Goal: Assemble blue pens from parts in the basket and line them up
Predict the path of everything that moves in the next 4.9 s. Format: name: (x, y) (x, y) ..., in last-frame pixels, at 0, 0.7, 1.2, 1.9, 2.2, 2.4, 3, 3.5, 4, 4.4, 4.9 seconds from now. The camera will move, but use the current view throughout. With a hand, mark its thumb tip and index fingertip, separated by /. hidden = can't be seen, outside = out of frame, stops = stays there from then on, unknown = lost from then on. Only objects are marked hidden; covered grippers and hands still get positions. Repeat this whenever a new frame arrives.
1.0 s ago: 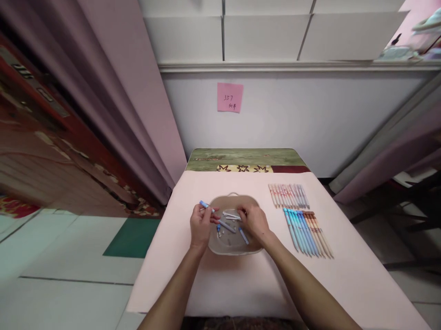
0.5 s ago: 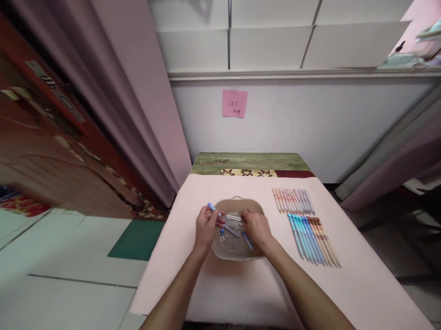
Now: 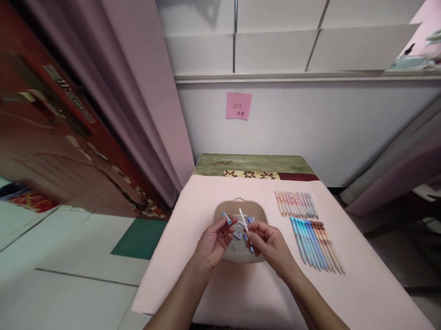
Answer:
blue pen upper barrel: (227, 218) (211, 217) (207, 217) (208, 216) (211, 220) (206, 219) (207, 220) (210, 222) (215, 224) (221, 221) (224, 227)
left hand: (227, 219)/(230, 218) (213, 218)/(214, 215) (210, 217)/(211, 216) (210, 218)/(211, 215) (211, 220)/(212, 218) (207, 220)/(205, 212) (207, 222)/(208, 215) (209, 222)/(210, 216) (214, 223)/(217, 219) (221, 222)/(223, 220) (226, 229)/(226, 229)
right hand: (247, 232)/(246, 234) (249, 230)/(248, 228) (237, 227)/(235, 227) (237, 238)/(235, 237) (233, 245)/(231, 242) (238, 242)/(236, 240) (238, 235)/(235, 235) (250, 221)/(248, 223) unknown

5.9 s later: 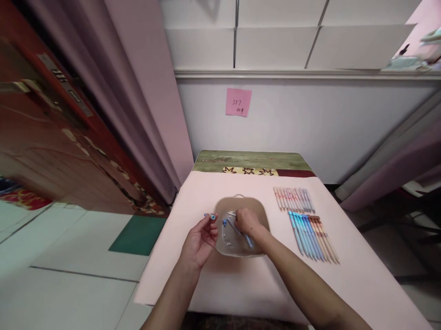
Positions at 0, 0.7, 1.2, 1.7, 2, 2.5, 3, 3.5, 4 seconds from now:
blue pen upper barrel: (212, 216) (213, 217) (223, 221) (227, 223) (216, 219) (212, 221) (208, 220) (210, 221) (225, 224)
left hand: (210, 217)/(211, 215) (212, 218)/(213, 216) (223, 221)/(224, 220) (225, 223)/(226, 223) (212, 217)/(213, 217) (210, 221)/(212, 220) (207, 220)/(210, 217) (212, 222)/(214, 220) (227, 225)/(230, 224)
right hand: (239, 220)/(239, 220) (229, 238)/(228, 238) (234, 226)/(233, 228) (236, 222)/(240, 223) (253, 212)/(254, 216) (248, 221)/(249, 222) (254, 218)/(253, 218) (239, 227)/(239, 225) (232, 236)/(233, 241)

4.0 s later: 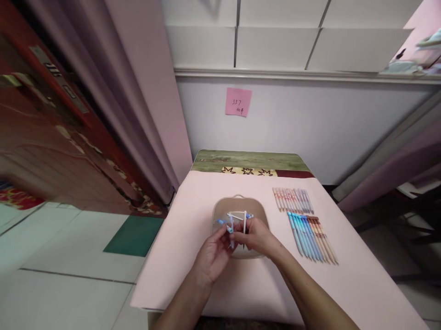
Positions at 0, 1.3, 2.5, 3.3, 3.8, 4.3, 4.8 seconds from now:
blue pen upper barrel: (225, 225) (229, 228) (218, 223) (215, 224) (221, 228) (231, 239) (236, 246)
blue pen lower barrel: (232, 234) (235, 237) (245, 239) (244, 236) (249, 241) (251, 250) (255, 261)
white pen refill: (245, 225) (246, 209) (234, 235) (228, 230) (234, 234) hidden hidden
left hand: (227, 226)/(230, 225) (231, 230)/(235, 230) (221, 225)/(223, 224) (221, 225)/(221, 224) (230, 230)/(228, 228) (243, 243)/(241, 240) (249, 252)/(247, 247)
right hand: (232, 237)/(233, 242) (244, 208)/(241, 215) (240, 236)/(238, 238) (240, 237)/(237, 231) (245, 241)/(241, 236) (255, 253)/(250, 247) (260, 261)/(255, 254)

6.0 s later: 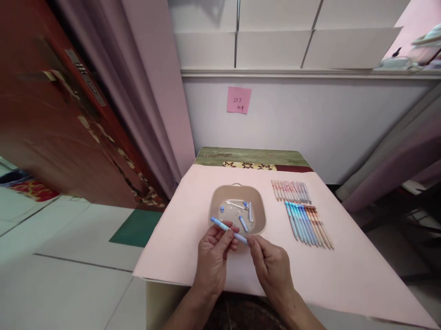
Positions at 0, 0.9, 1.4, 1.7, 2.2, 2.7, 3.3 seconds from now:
blue pen upper barrel: (220, 224) (217, 213) (227, 212) (225, 202) (224, 195) (228, 195) (224, 192)
blue pen lower barrel: (241, 238) (241, 230) (262, 212) (263, 209) (257, 203) (246, 198) (241, 195)
white pen refill: hidden (229, 221) (261, 197) (262, 193) (257, 187) (245, 183) (239, 180)
left hand: (233, 230)/(230, 223) (229, 219)/(227, 213) (234, 215)/(231, 211) (230, 206)/(229, 203) (230, 201)/(231, 195) (229, 196)/(235, 190) (225, 193)/(228, 188)
right hand: (250, 242)/(246, 244) (250, 237)/(248, 238) (263, 217)/(258, 223) (264, 213)/(260, 217) (260, 206)/(257, 207) (246, 200)/(245, 201) (240, 196)/(240, 197)

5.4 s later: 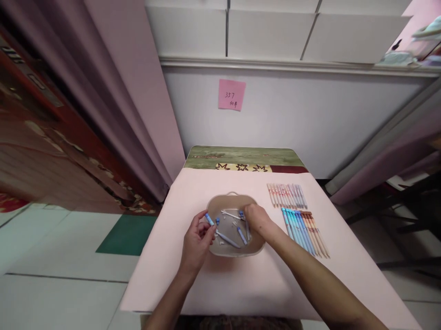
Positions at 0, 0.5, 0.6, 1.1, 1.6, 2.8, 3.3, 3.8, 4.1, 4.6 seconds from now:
blue pen upper barrel: (210, 221) (212, 223) (213, 224) (208, 223) (203, 221) (222, 217) (223, 215) (224, 215) (223, 217) (225, 219)
small blue pen cap: (240, 213) (240, 213) (240, 213) hidden hidden (240, 230) (237, 222) (234, 214) (233, 210) (230, 210)
left hand: (216, 226)/(209, 212) (218, 229)/(212, 215) (219, 230)/(212, 215) (215, 228)/(208, 214) (208, 223)/(200, 211) (225, 222)/(222, 220) (227, 220)/(225, 218) (228, 221)/(228, 217) (227, 219)/(226, 213) (232, 222)/(230, 217)
right hand: (249, 215)/(247, 216) (253, 209)/(250, 211) (251, 208)/(248, 211) (248, 205)/(244, 205) unknown

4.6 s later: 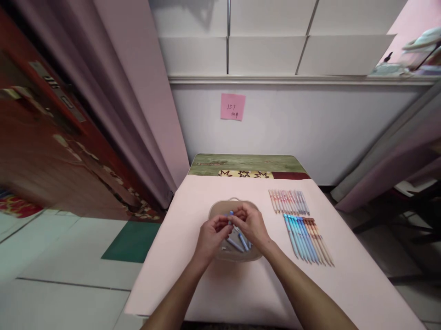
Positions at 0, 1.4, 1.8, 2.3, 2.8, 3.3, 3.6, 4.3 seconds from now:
blue pen upper barrel: (226, 223) (203, 223) (206, 222) (205, 224) (222, 227) (223, 226) (220, 223) (218, 218)
left hand: (232, 225)/(231, 221) (207, 226)/(207, 223) (211, 225)/(209, 224) (212, 226)/(209, 224) (237, 227)/(236, 224) (237, 225)/(236, 225) (234, 222)/(231, 223) (229, 224)/(225, 217)

